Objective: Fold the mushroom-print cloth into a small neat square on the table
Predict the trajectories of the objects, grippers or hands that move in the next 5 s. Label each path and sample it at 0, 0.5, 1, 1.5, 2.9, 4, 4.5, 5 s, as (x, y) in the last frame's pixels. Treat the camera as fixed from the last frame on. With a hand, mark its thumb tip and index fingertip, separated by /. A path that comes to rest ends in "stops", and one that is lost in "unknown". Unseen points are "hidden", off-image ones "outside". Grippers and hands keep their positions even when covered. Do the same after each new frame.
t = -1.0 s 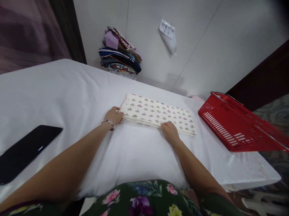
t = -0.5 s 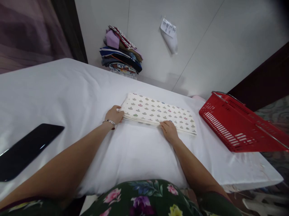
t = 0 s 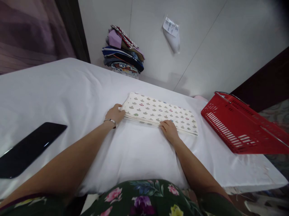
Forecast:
left hand: (123, 111)/(122, 107) (126, 108)/(122, 106) (153, 122)/(153, 120) (152, 122)/(152, 120) (152, 122)/(152, 121) (149, 121)/(151, 121) (136, 111)/(134, 114) (126, 107)/(121, 113)
right hand: (161, 126)/(160, 124) (160, 125)/(159, 124) (167, 126)/(164, 123) (195, 132)/(195, 129) (198, 132)/(199, 129) (185, 123)/(186, 119) (182, 119)/(184, 115) (171, 114)/(170, 111)

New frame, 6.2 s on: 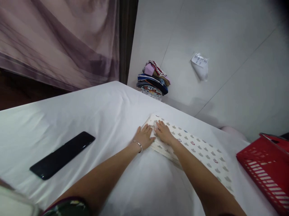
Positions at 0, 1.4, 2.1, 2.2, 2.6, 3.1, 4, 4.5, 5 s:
left hand: (155, 137)/(153, 129) (154, 136)/(152, 127) (154, 135)/(152, 127) (155, 136)/(152, 128) (155, 136)/(154, 129) (172, 153)/(171, 151) (175, 157)/(173, 154) stops
right hand: (155, 129)/(156, 123) (174, 131)/(176, 125) (206, 145)/(209, 141) (208, 148)/(211, 144) (206, 162)/(203, 156) (198, 167)/(194, 164) (198, 171)/(194, 168) (200, 170)/(195, 166) (227, 188)/(225, 178)

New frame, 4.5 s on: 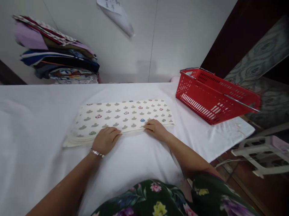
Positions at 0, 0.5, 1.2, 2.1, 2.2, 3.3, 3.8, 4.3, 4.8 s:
cream mushroom-print cloth: (124, 118) (124, 118) (121, 119) (119, 119) (118, 119) (122, 117) stops
left hand: (120, 134)/(120, 133) (120, 134)/(120, 133) (120, 134)/(121, 133) (172, 123)/(171, 124) (172, 121)/(170, 123) (172, 119)/(172, 121) (170, 123)/(169, 120) (167, 125)/(169, 123) (169, 126)/(171, 125)
right hand: (146, 129)/(143, 128) (169, 125)/(167, 120) (175, 122)/(171, 121) (174, 122)/(171, 118) (173, 121)/(171, 118) (174, 121)/(171, 118) (174, 123)/(171, 120) (176, 124)/(173, 123) (173, 110)/(171, 110)

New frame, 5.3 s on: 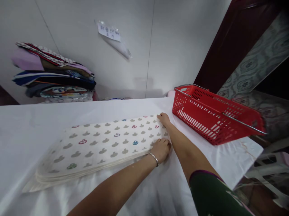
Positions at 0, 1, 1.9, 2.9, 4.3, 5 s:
left hand: (170, 147)/(170, 148) (104, 152)/(102, 142) (46, 175)/(39, 183) (45, 176)/(40, 180) (47, 171)/(42, 165) (50, 168)/(41, 161)
right hand: (158, 116)/(159, 119) (159, 139)/(158, 130) (129, 166)/(126, 152) (87, 150)/(95, 137) (115, 127)/(122, 120) (142, 124)/(146, 119)

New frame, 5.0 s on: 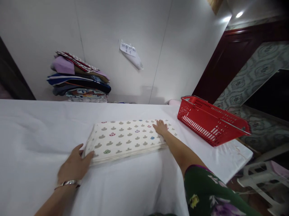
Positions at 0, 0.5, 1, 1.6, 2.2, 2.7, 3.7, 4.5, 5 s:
cream mushroom-print cloth: (131, 138) (131, 138) (131, 138) (131, 138) (136, 138) (137, 138) (139, 139) (138, 141) (158, 131)
left hand: (92, 149)/(82, 145) (91, 150)/(82, 144) (90, 153)/(83, 146) (88, 154)/(81, 148) (87, 155)/(80, 148) (88, 152)/(80, 145) (105, 153)/(94, 140) (90, 156)/(82, 146) (104, 153)/(102, 145)
right hand: (154, 124)/(157, 121) (162, 126)/(164, 123) (133, 131)/(135, 124) (103, 135)/(107, 127) (92, 147)/(95, 137) (91, 147)/(92, 139) (96, 139)/(105, 131) (102, 141)/(99, 132) (173, 130)/(169, 125)

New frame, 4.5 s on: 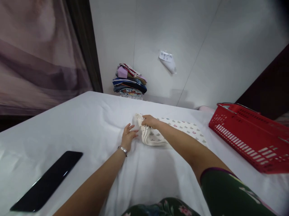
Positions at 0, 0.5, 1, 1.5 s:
cream mushroom-print cloth: (167, 132) (185, 131) (191, 132) (189, 132)
left hand: (136, 131)/(131, 124) (143, 133)/(141, 128) (178, 143)/(179, 131) (176, 140)/(179, 131)
right hand: (142, 125)/(140, 118) (202, 132)/(198, 128) (205, 129)/(207, 125) (203, 134)/(203, 130)

